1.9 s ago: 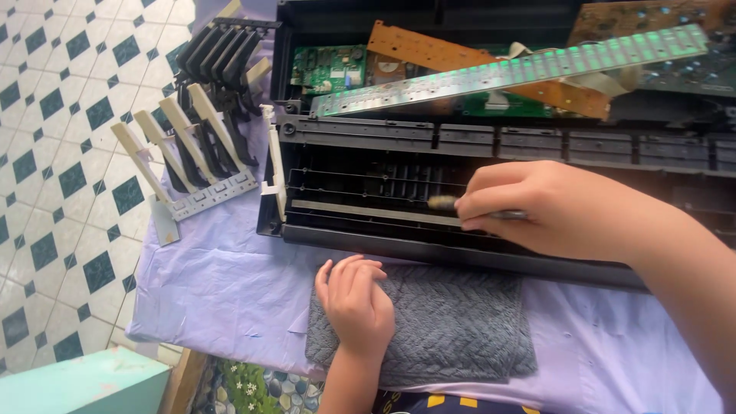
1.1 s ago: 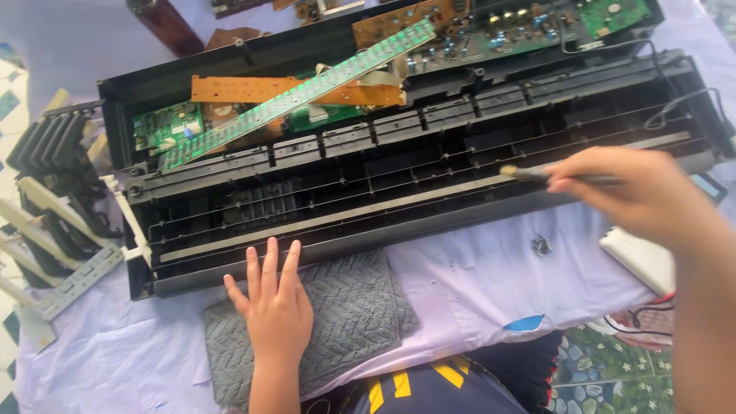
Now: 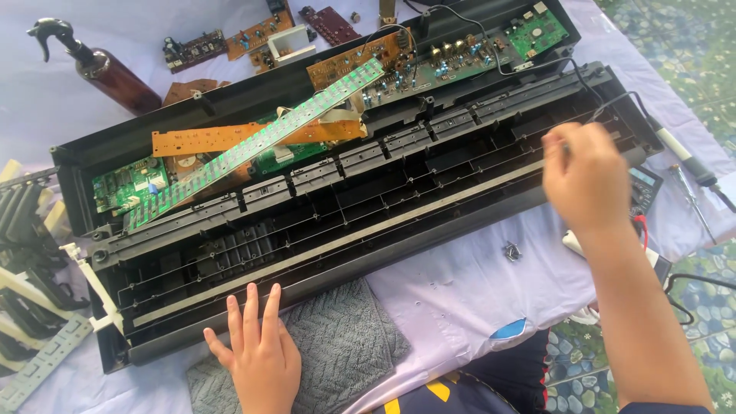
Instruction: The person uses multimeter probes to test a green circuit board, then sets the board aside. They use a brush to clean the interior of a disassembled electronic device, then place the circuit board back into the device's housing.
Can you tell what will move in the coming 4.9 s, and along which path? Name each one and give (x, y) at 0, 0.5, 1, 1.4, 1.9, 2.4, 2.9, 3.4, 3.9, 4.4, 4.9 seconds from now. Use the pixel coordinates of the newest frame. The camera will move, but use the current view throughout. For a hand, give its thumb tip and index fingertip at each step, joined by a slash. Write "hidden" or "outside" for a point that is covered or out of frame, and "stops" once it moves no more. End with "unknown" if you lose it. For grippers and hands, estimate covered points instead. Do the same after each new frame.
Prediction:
small paintbrush with black handle: (565, 147) (592, 135) (622, 147) (607, 162) (654, 115) (620, 132) (549, 96) (519, 125) (476, 133) (358, 179) (346, 188)
right hand: (554, 141)/(552, 140) (578, 133)/(577, 136) (615, 147)/(608, 149) (625, 141)/(615, 150) (648, 114)/(649, 100) (657, 104)/(653, 96) (555, 64)/(544, 83) (524, 102)/(511, 109) (487, 107)/(484, 115) (334, 173)/(337, 189) (327, 182)/(333, 202)

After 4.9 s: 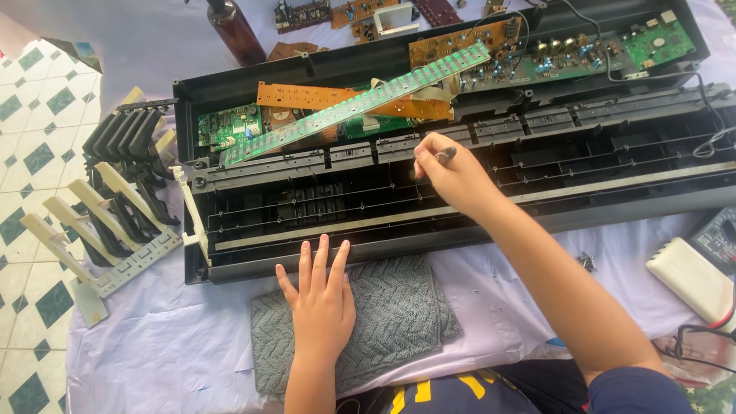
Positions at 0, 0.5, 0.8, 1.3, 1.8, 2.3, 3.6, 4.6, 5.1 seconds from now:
small paintbrush with black handle: (437, 159) (398, 166) (372, 173) (354, 180) (320, 173) (246, 170) (223, 214) (348, 185) (428, 170)
right hand: (420, 150)/(421, 170) (393, 144)/(394, 160) (352, 168)/(360, 181) (335, 178)/(342, 192) (303, 160)/(310, 179) (225, 173)/(247, 194) (207, 217)/(218, 228) (326, 182)/(333, 201) (416, 151)/(413, 177)

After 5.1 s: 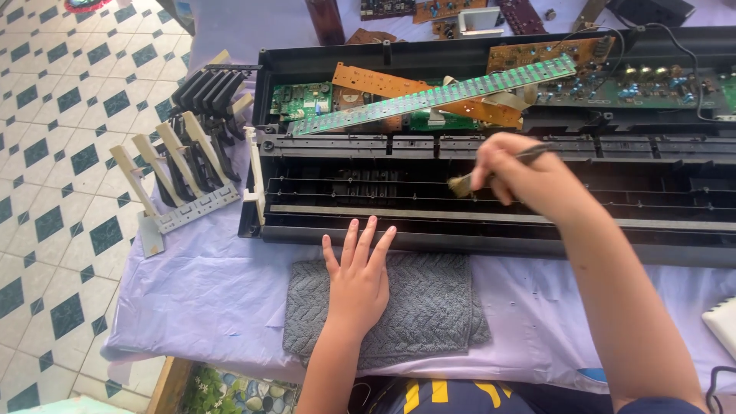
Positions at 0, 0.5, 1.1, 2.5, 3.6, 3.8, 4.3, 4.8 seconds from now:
small paintbrush with black handle: (495, 170) (572, 218) (600, 290) (593, 312) stops
long green circuit board strip: (434, 98) (434, 98) (434, 98) (432, 99) (432, 130) (432, 142) (421, 158) (388, 173)
square green circuit board with ribbon cables: (438, 116) (438, 116) (438, 116) (438, 116) (438, 116) (438, 116) (438, 116) (421, 98)
left hand: (379, 267)/(394, 231) (379, 267)/(393, 233) (378, 268)/(393, 234) (405, 117)/(394, 109) (360, 152)/(378, 128) (357, 165)/(387, 141) (353, 178)/(369, 142) (342, 186)/(366, 155)
right hand: (488, 148)/(479, 174) (566, 212)/(546, 226) (597, 297)/(587, 301) (592, 324)/(585, 312) (637, 298)/(636, 288) (631, 280)/(627, 273) (637, 108)/(636, 92) (409, 123)/(414, 111)

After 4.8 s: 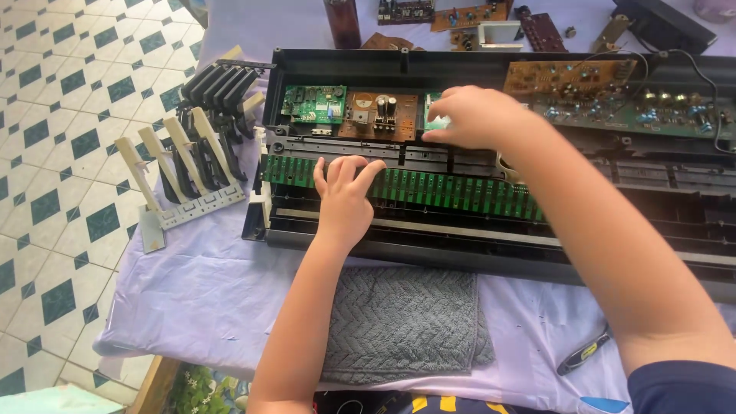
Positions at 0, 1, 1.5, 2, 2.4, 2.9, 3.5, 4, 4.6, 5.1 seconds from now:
long green circuit board strip: (403, 186) (416, 198) (401, 181) (384, 205) (395, 227) (397, 217) (385, 207) (373, 209) (447, 242) (447, 242)
long orange-backed circuit board strip: hidden (687, 80) (579, 34) (651, 26) (654, 106) (594, 101) (538, 76) (526, 89) (644, 122) (661, 107)
square green circuit board with ribbon cables: (439, 112) (493, 137) (491, 129) (472, 135) (460, 131) (460, 131) (460, 131) (460, 131) (464, 122) (462, 119)
left hand: (353, 196)/(381, 167) (348, 193)/(380, 172) (334, 195)/(361, 166) (307, 211)/(332, 186) (336, 232)/(363, 206) (333, 220)/(361, 202) (331, 224)/(358, 194) (328, 224)/(352, 192) (456, 133)/(437, 119) (439, 108)/(431, 105)
right hand: (427, 136)/(432, 124) (638, 92)/(650, 85) (555, 44)/(552, 26) (627, 39)/(635, 24) (593, 128)/(593, 115) (543, 119)/(535, 112) (506, 103)/(498, 95) (485, 103)/(483, 102) (622, 129)/(617, 130) (612, 125)/(609, 140)

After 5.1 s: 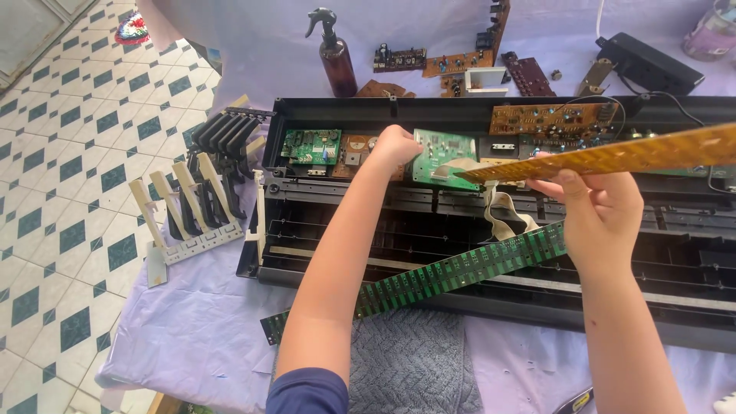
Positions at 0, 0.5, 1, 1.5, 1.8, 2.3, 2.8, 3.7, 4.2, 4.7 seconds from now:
long green circuit board strip: (420, 284) (420, 284) (420, 284) (407, 284) (403, 285) (424, 281) (384, 230) (368, 223) (363, 231) (370, 246)
long orange-backed circuit board strip: (598, 160) (581, 152) (589, 155) (575, 191) (578, 250) (394, 230) (428, 295) (548, 303) (663, 266) (670, 269)
left hand: (422, 149)/(416, 145) (407, 149)/(411, 144) (431, 140)/(442, 138) (434, 292)/(418, 268) (421, 271)/(416, 267) (433, 265)/(424, 263) (413, 240)/(392, 212) (378, 238)/(375, 206) (366, 247)/(369, 211) (373, 261)/(386, 224)
right hand: (568, 171)/(567, 185) (570, 160)/(576, 140) (568, 168)/(570, 159) (534, 191)/(519, 168) (522, 222)/(503, 207) (440, 223)/(410, 223) (490, 222)/(482, 224) (539, 273)/(532, 261) (608, 256)/(641, 247) (640, 285)/(649, 249)

